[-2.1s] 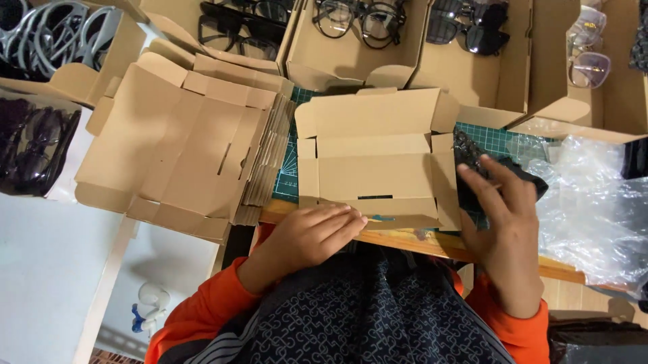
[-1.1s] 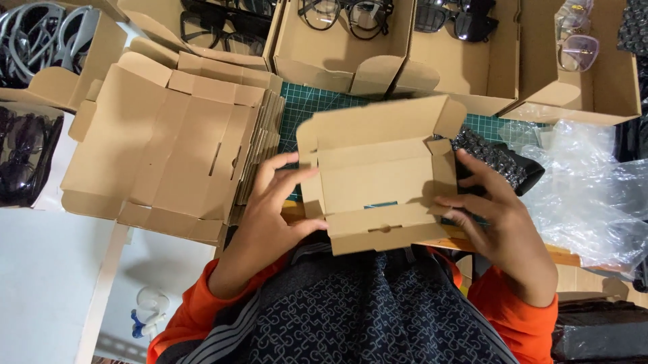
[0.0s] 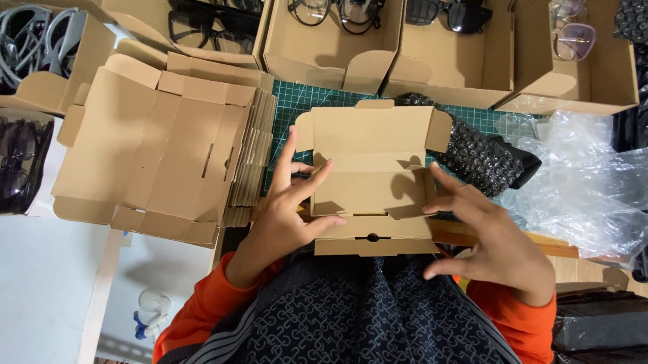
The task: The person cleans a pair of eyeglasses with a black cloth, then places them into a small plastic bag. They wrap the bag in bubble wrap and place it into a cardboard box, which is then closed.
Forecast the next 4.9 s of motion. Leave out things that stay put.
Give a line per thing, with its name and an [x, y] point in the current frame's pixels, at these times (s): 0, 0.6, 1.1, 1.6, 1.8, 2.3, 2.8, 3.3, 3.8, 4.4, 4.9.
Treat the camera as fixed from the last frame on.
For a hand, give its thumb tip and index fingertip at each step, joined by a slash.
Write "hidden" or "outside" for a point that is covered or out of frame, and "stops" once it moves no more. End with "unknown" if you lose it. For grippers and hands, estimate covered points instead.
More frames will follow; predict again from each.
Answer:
small brown folding cardboard box: [372, 180] [373, 170] [369, 165] [366, 157] [365, 156] [362, 149] [365, 148] [365, 151] [369, 153] stops
black bubble-wrapped bundle: [474, 155] [474, 155] [474, 155] [475, 132] [520, 113] [361, 182] [361, 177] [364, 173] [364, 177] stops
left hand: [344, 222]/[335, 163] [352, 223]/[337, 167] [347, 210]/[338, 210] [345, 202]/[338, 200] [344, 201]/[336, 201] [347, 204]/[333, 200] [352, 205]/[304, 193] [347, 207]/[306, 144] [346, 214]/[318, 147] stops
right hand: [426, 273]/[424, 213] [423, 214]/[443, 171] [425, 211]/[431, 194] [473, 155]/[505, 122] [517, 146]/[582, 127] [391, 196]/[376, 168] [377, 181]/[389, 172] [423, 173]/[417, 170] [414, 177]/[442, 147] [416, 178]/[428, 167] [414, 180]/[425, 156]

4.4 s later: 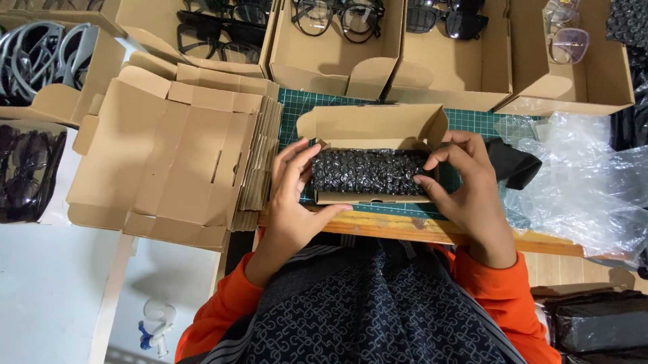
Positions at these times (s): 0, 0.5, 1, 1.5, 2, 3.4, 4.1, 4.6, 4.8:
small brown folding cardboard box: [373, 155] [372, 154] [375, 156] [383, 162] [383, 166] [373, 166] [374, 164] [380, 164] [380, 165]
left hand: [352, 209]/[317, 148] [352, 212]/[320, 148] [351, 214]/[322, 163] [350, 201]/[328, 150] [347, 201]/[327, 162] [346, 191]/[313, 183] [347, 187]/[335, 155] [356, 190]/[366, 160] [356, 189]/[366, 169]
right hand: [418, 177]/[429, 166] [416, 179]/[426, 155] [419, 179]/[444, 155] [422, 178]/[469, 120] [422, 176]/[465, 125] [393, 183]/[413, 172] [385, 181]/[388, 159] [390, 194]/[390, 161] [396, 195]/[393, 167]

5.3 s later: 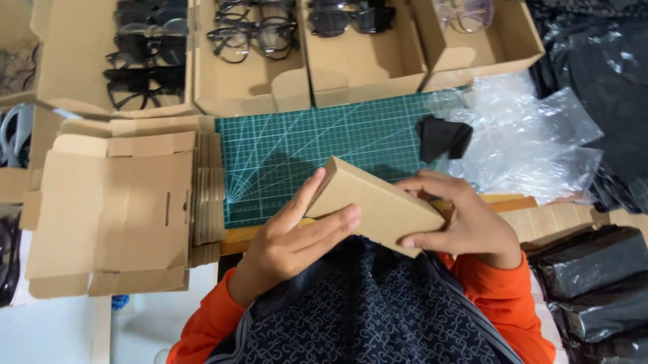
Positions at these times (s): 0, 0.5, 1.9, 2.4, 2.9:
small brown folding cardboard box: [375, 206] [510, 202] [555, 214] [548, 214] [458, 217]
black plastic mailer bag: [602, 86] [602, 86] outside outside hidden
left hand: [346, 234]/[356, 227] [462, 168]/[505, 124] [645, 117]/outside outside unknown
right hand: [400, 244]/[390, 185] [502, 251]/[512, 207] [530, 246]/[547, 217] [521, 248]/[545, 215] [459, 271]/[485, 215]

